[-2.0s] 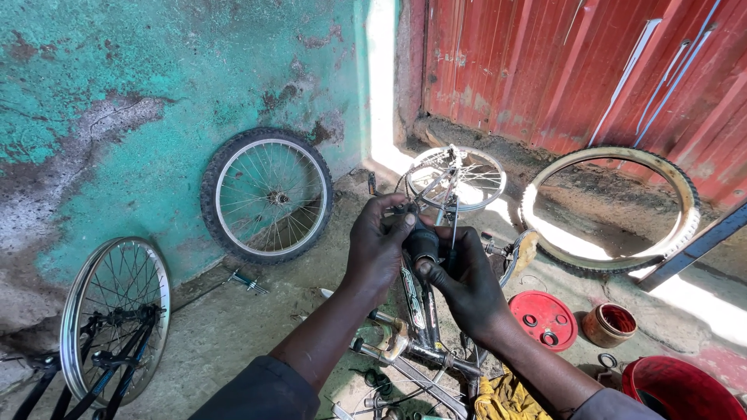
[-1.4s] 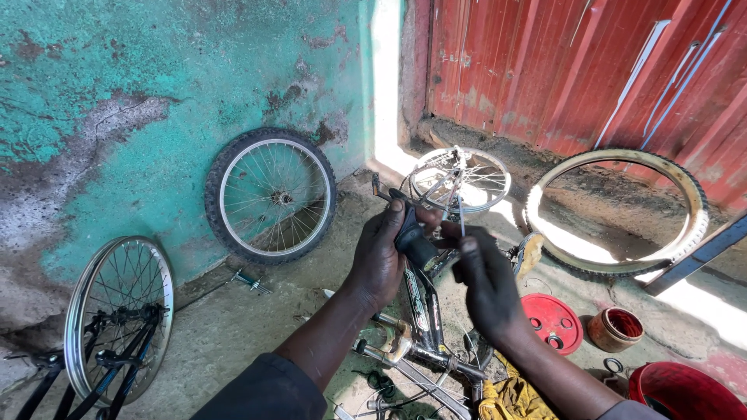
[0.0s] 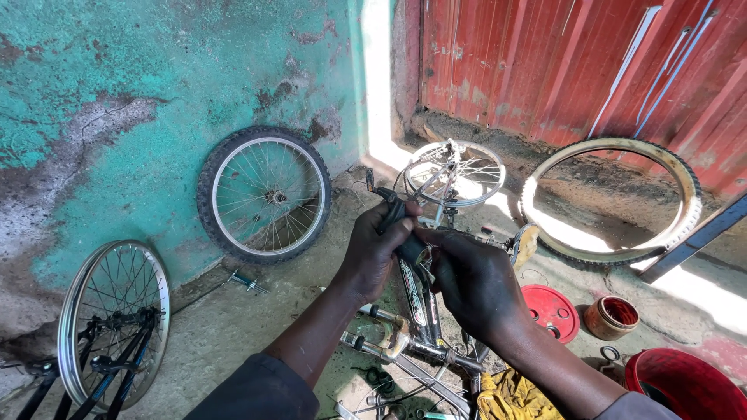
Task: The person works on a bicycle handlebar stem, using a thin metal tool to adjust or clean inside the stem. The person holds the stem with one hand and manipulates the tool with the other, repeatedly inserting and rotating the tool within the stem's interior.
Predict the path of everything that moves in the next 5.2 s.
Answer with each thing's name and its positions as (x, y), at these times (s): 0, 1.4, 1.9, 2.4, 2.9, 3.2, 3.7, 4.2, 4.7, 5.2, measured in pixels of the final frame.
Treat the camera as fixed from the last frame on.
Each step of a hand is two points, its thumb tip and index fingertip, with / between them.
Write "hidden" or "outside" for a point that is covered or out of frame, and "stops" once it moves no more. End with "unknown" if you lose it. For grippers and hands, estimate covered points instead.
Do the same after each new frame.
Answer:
left hand: (409, 217)/(419, 211) (408, 234)/(416, 227) (408, 234)/(411, 231) (410, 235)/(410, 230) (409, 234)/(411, 231) (412, 232)/(412, 230) (409, 232)/(412, 231) (397, 217)/(418, 211) (406, 217)/(431, 212) (413, 212)/(434, 213)
right hand: (441, 252)/(418, 234) (444, 259)/(421, 234) (444, 266)/(420, 240) (444, 266)/(419, 238) (436, 268)/(418, 240) (435, 270)/(420, 242) (438, 264)/(418, 236) (444, 259)/(426, 236) (449, 256)/(429, 243) (453, 257)/(432, 232)

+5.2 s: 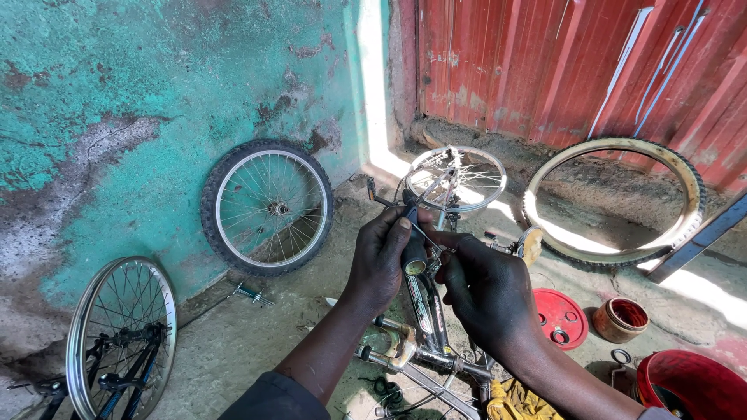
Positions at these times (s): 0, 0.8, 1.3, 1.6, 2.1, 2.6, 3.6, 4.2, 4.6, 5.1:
black cylindrical handlebar stem piece: (412, 246) (411, 250) (411, 258) (405, 251) (397, 239) (402, 237) (406, 237) (408, 241) (411, 240) (415, 241)
thin metal tool: (426, 237) (425, 244) (428, 250) (415, 246) (399, 257) (402, 261) (406, 263) stops
left hand: (408, 218)/(430, 218) (404, 233)/(434, 215) (396, 212)/(413, 226) (393, 206)/(398, 223) (371, 197)/(385, 219) (375, 198)/(384, 227) (375, 198)/(386, 228) (359, 202)/(382, 234) (374, 208)/(383, 235) (387, 220)/(385, 239)
right hand: (450, 260)/(428, 236) (450, 257)/(436, 248) (449, 258)/(434, 248) (456, 271)/(424, 248) (429, 282)/(402, 265) (426, 283)/(400, 262) (424, 288)/(400, 262) (422, 290)/(400, 262) (423, 291)/(402, 262) (429, 294)/(407, 258)

